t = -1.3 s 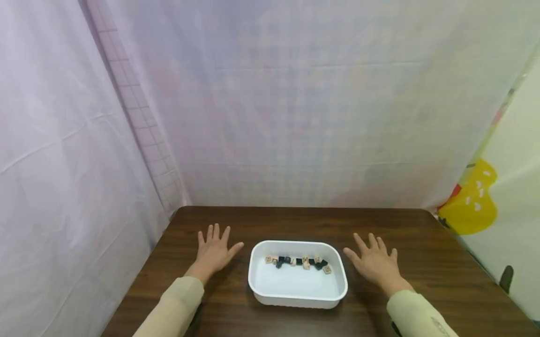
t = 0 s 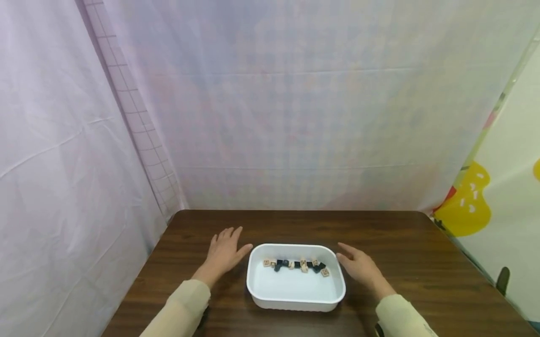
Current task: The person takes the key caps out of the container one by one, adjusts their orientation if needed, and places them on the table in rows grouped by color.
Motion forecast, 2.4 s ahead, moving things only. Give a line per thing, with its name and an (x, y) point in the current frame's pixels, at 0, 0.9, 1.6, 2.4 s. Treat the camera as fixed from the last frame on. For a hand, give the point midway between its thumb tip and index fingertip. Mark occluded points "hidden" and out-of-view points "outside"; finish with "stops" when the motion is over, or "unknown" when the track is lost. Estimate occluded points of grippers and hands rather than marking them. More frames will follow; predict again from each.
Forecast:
left hand: (254, 234) (276, 241) (283, 258) (286, 264)

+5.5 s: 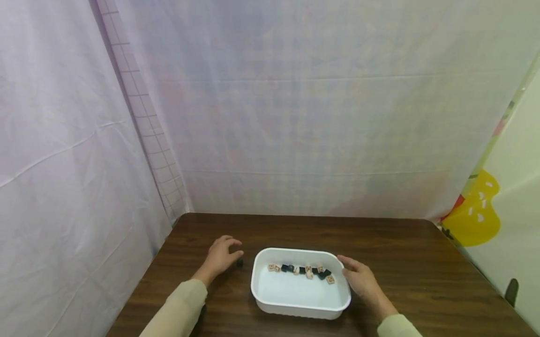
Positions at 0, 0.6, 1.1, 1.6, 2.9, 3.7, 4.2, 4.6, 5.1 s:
black key cap: (284, 268) (284, 268) (284, 268) (284, 268) (284, 254) (235, 238) (230, 257) (230, 261) (233, 262)
left hand: (251, 246) (276, 244) (288, 256) (291, 265) (294, 253) (246, 237) (239, 255) (240, 260) (241, 260)

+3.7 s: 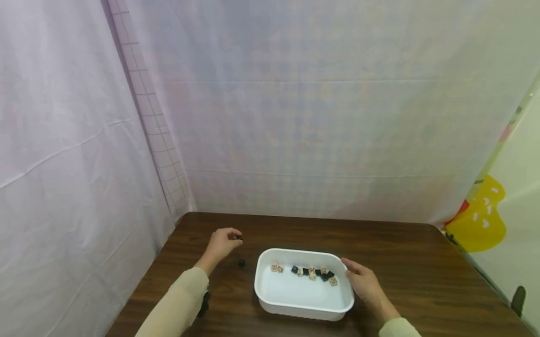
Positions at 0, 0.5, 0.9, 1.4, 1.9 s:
black key cap: (239, 238) (233, 256) (233, 260) stops
left hand: (250, 237) (242, 255) (243, 260) stops

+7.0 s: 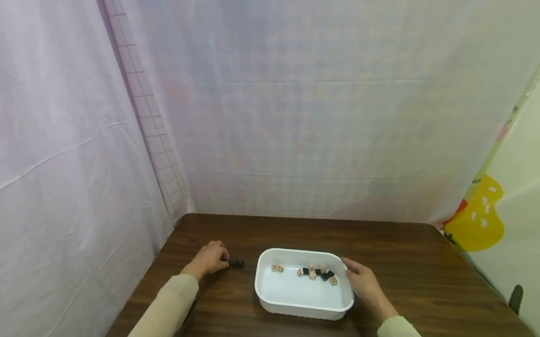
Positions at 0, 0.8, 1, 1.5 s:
left hand: (237, 261) (240, 257) (244, 252) (268, 239)

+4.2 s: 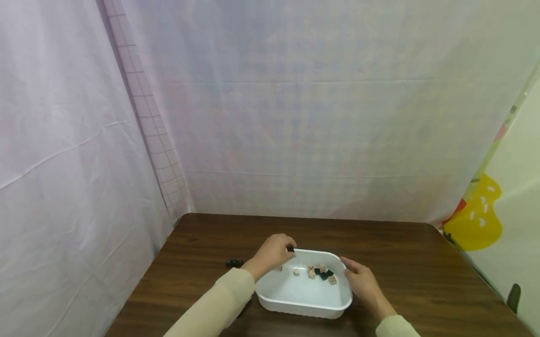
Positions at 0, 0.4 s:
black key cap: (290, 249) (263, 233)
left hand: (302, 249) (275, 231)

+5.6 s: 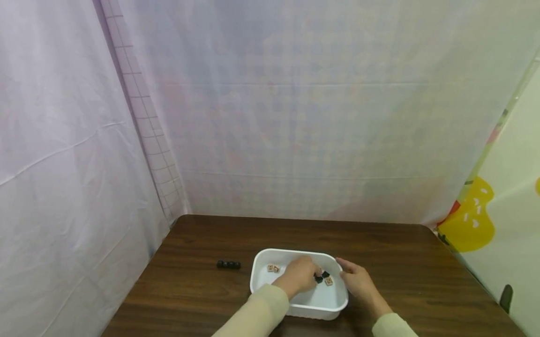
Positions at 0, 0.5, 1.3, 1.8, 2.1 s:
black key cap: (319, 280) (318, 281) (315, 273) (298, 261) (284, 252)
left hand: (325, 276) (325, 279) (323, 272) (308, 260) (294, 251)

